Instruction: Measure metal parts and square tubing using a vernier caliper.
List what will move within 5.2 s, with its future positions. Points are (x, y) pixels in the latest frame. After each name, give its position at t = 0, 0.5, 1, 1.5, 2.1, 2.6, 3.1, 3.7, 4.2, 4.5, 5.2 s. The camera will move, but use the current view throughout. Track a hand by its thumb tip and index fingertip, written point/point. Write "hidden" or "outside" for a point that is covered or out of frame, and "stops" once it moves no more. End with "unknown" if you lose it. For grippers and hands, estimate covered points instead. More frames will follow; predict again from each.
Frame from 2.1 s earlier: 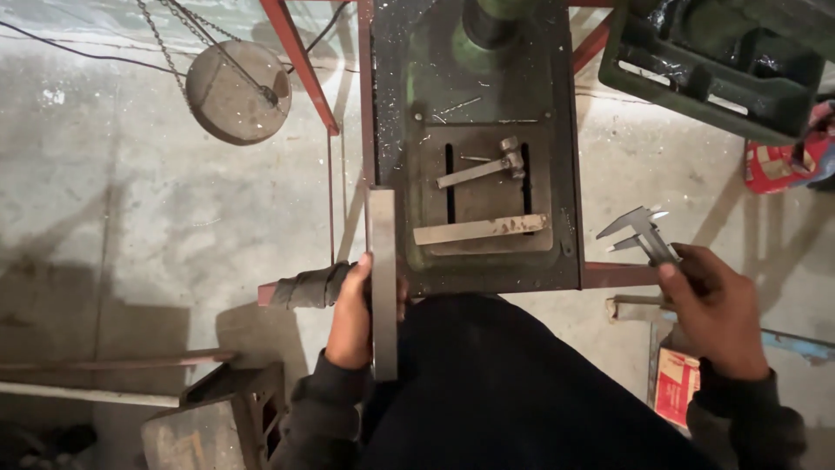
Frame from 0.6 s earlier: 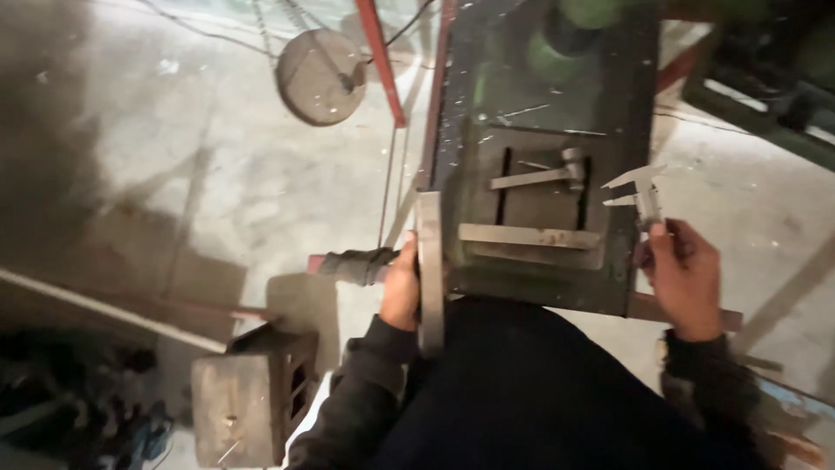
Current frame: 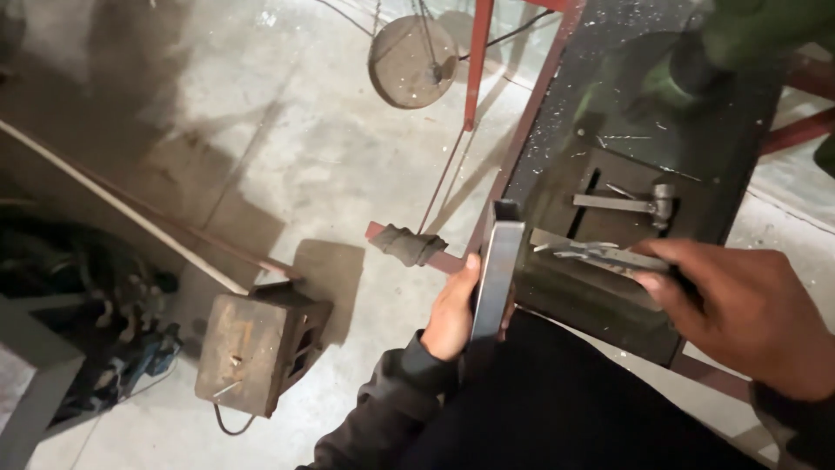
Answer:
square steel tube: (493, 287) (498, 289) (508, 289) (524, 297) (520, 312) (524, 323) (518, 329) (523, 318) (525, 327) (526, 325) (521, 319)
vernier caliper: (626, 260) (641, 222) (613, 219) (624, 211) (565, 341) (615, 253) (588, 286) (557, 423) (626, 236) (607, 256) (588, 364)
left hand: (469, 255)/(510, 297) (473, 251)/(514, 292) (486, 245)/(526, 290) (498, 239)/(546, 291) (495, 268)/(531, 307) (501, 271)/(545, 318) (496, 271)/(539, 314) (497, 266)/(542, 312) (505, 271)/(549, 318) (504, 270)/(545, 317) (499, 271)/(543, 312)
right hand: (649, 281)/(652, 248) (661, 253)/(659, 224) (632, 240)/(643, 256) (649, 230)/(660, 246) (583, 353)/(579, 350) (637, 279)/(652, 285) (611, 311)/(615, 296) (582, 443)/(585, 425) (653, 256)/(661, 257) (634, 280)/(648, 279) (621, 386)/(622, 376)

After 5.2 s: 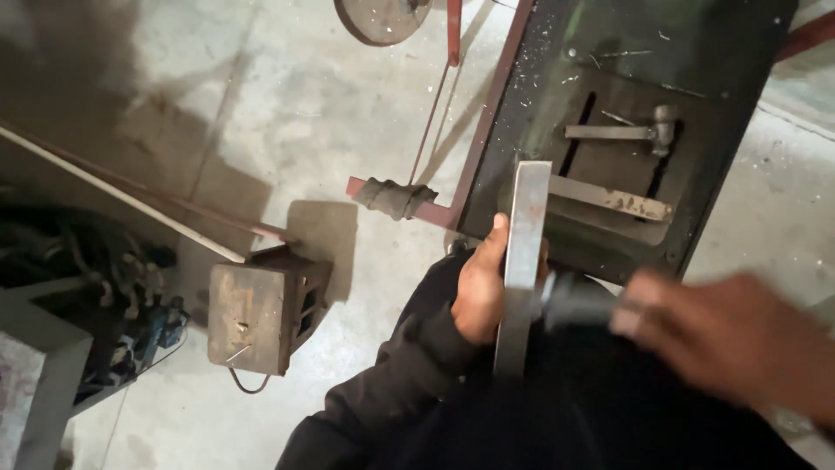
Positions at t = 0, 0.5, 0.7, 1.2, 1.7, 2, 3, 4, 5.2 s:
square steel tube: (521, 268) (525, 273) (524, 275) (521, 274) (527, 265) (529, 266) (528, 271) (526, 265) (536, 277)
vernier caliper: (594, 308) (621, 192) (613, 192) (596, 257) (570, 358) (583, 305) (567, 367) (572, 335) (758, 19)
left hand: (493, 218)/(544, 258) (500, 216)/(547, 264) (500, 217)/(548, 264) (490, 216)/(540, 261) (495, 213)/(548, 256) (501, 222)/(547, 258) (494, 217)/(548, 256) (493, 213)/(546, 252) (497, 222)/(556, 271)
right hand: (630, 329)/(631, 317) (648, 220)/(662, 218) (647, 221)/(658, 209) (616, 285)/(630, 268) (589, 382)/(599, 370) (609, 331)/(625, 315) (588, 382)/(593, 361) (599, 357)/(603, 343) (775, 54)/outside

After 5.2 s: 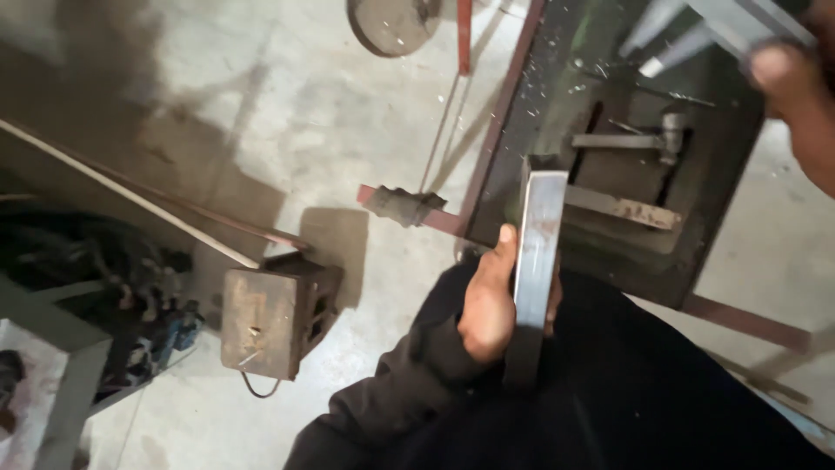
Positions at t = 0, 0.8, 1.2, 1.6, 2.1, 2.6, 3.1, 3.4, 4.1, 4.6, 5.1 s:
square steel tube: (534, 274) (512, 226) (534, 278) (560, 255) (558, 256) (560, 228) (423, 242) (442, 253) (468, 261) (483, 261) (484, 262)
vernier caliper: (744, 26) (787, 176) (711, 191) (782, 196) (765, 221) (769, 161) (665, 239) (657, 208) (522, 160) (536, 150) (554, 157)
left hand: (496, 221)/(554, 268) (502, 176)/(535, 224) (542, 248)/(551, 275) (432, 313)/(488, 246) (434, 299)/(439, 261) (445, 285)/(447, 245) (374, 192)/(432, 194) (396, 193)/(449, 205) (428, 200)/(483, 202) (441, 197)/(491, 202) (446, 201)/(494, 203)
right hand: (761, 58)/(747, 7) (725, 220)/(749, 197) (657, 285)/(660, 201) (707, 244)/(704, 172) (708, 263)/(711, 190) (694, 227)/(718, 184) (648, 283)/(654, 233) (642, 246)/(652, 189) (535, 187)/(521, 143) (530, 183)/(527, 135) (554, 183)/(549, 144)

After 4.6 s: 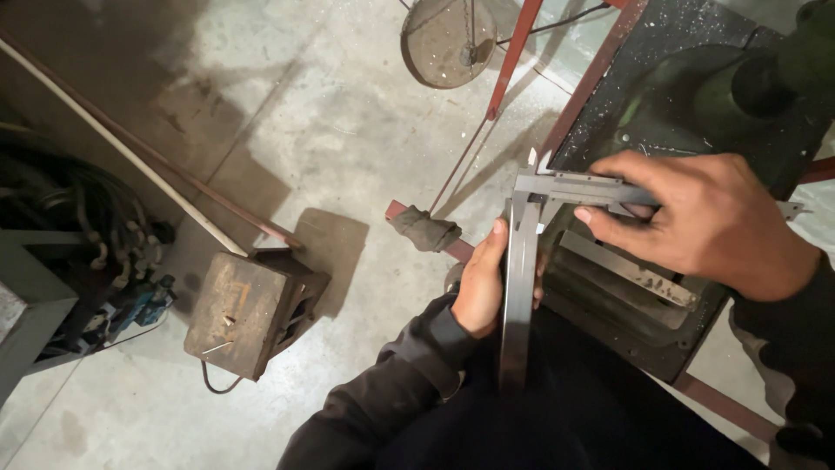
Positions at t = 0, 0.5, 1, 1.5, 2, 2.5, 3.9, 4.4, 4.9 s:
square steel tube: (519, 290) (519, 291) (544, 302) (497, 289) (492, 264) (505, 281) (509, 330) (526, 307) (529, 284)
vernier caliper: (607, 193) (618, 203) (642, 206) (664, 267) (641, 255) (656, 225) (595, 309) (545, 356) (528, 366)
left hand: (492, 221)/(534, 236) (495, 226)/(536, 238) (538, 288)/(538, 262) (496, 275)/(515, 288) (489, 247)/(511, 240) (504, 272)/(516, 253) (507, 301)/(523, 298) (512, 288)/(526, 280) (513, 265)/(524, 257)
right hand: (595, 222)/(600, 178) (614, 226)/(614, 190) (650, 232)/(651, 202) (706, 291)/(699, 274) (658, 288)/(657, 288) (667, 257)/(659, 263) (602, 334)/(604, 339) (554, 382)/(562, 378) (541, 392)/(550, 382)

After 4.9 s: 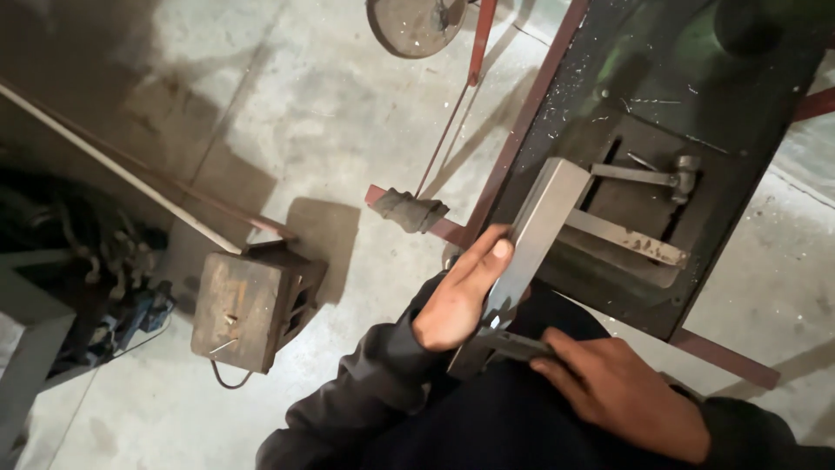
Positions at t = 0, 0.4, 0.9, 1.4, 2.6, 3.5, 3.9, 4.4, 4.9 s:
square steel tube: (521, 266) (519, 277) (516, 295) (506, 289) (507, 280) (500, 229) (499, 210) (482, 232) (429, 300)
vernier caliper: (524, 347) (539, 345) (611, 236) (593, 322) (544, 328) (675, 133) (646, 147) (690, 153) (646, 209)
left hand: (502, 250)/(515, 235) (496, 254)/(516, 244) (499, 272)/(509, 256) (488, 259)/(515, 267) (486, 257)/(514, 260) (453, 233)/(504, 197) (454, 205)/(508, 168) (450, 226)/(493, 203) (423, 303)/(452, 270)
right hand: (538, 374)/(547, 362) (549, 365)/(560, 355) (631, 264)/(633, 270) (622, 342)/(627, 336) (560, 350)/(569, 338) (665, 152)/(641, 169) (601, 200)/(591, 187) (636, 212)/(644, 164) (659, 229)/(630, 220)

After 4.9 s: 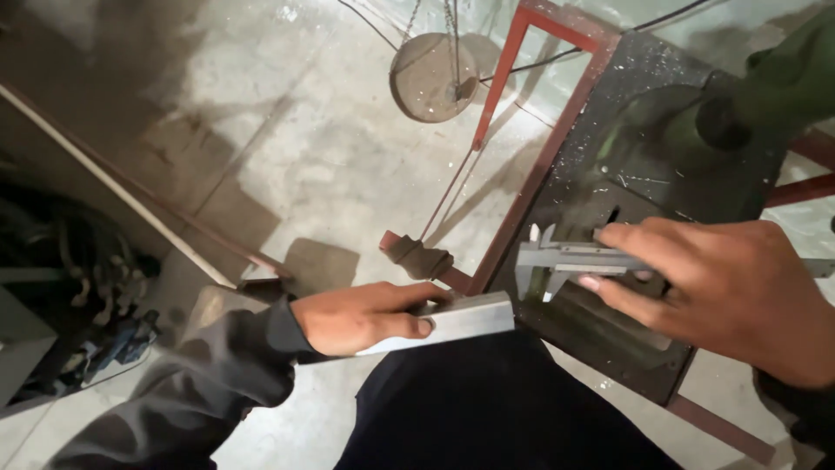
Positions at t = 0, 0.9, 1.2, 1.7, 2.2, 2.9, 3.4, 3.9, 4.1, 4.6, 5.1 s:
square steel tube: (424, 329) (454, 315) (453, 319) (451, 325) (448, 320) (438, 309) (433, 305) (453, 301) (464, 296) (468, 292) (460, 295)
vernier caliper: (607, 260) (581, 289) (589, 298) (593, 303) (593, 304) (583, 315) (573, 326) (586, 329) (603, 330) (622, 333) (618, 333)
left hand: (421, 327)/(445, 307) (504, 352)/(484, 297) (506, 364)/(489, 309) (508, 370)/(493, 309) (506, 364)/(486, 298) (489, 364)/(476, 302) (477, 360)/(472, 301) (494, 358)/(487, 302) (502, 354)/(495, 301) (507, 351)/(506, 299) (500, 355)/(498, 294)
right hand: (618, 278)/(595, 266) (593, 302)/(562, 260) (608, 316)/(573, 268) (607, 323)/(578, 269) (621, 332)/(576, 267) (602, 335)/(567, 274) (591, 356)/(565, 286) (601, 354)/(583, 294) (610, 353)/(603, 297) (634, 352)/(644, 308) (632, 359)/(641, 312)

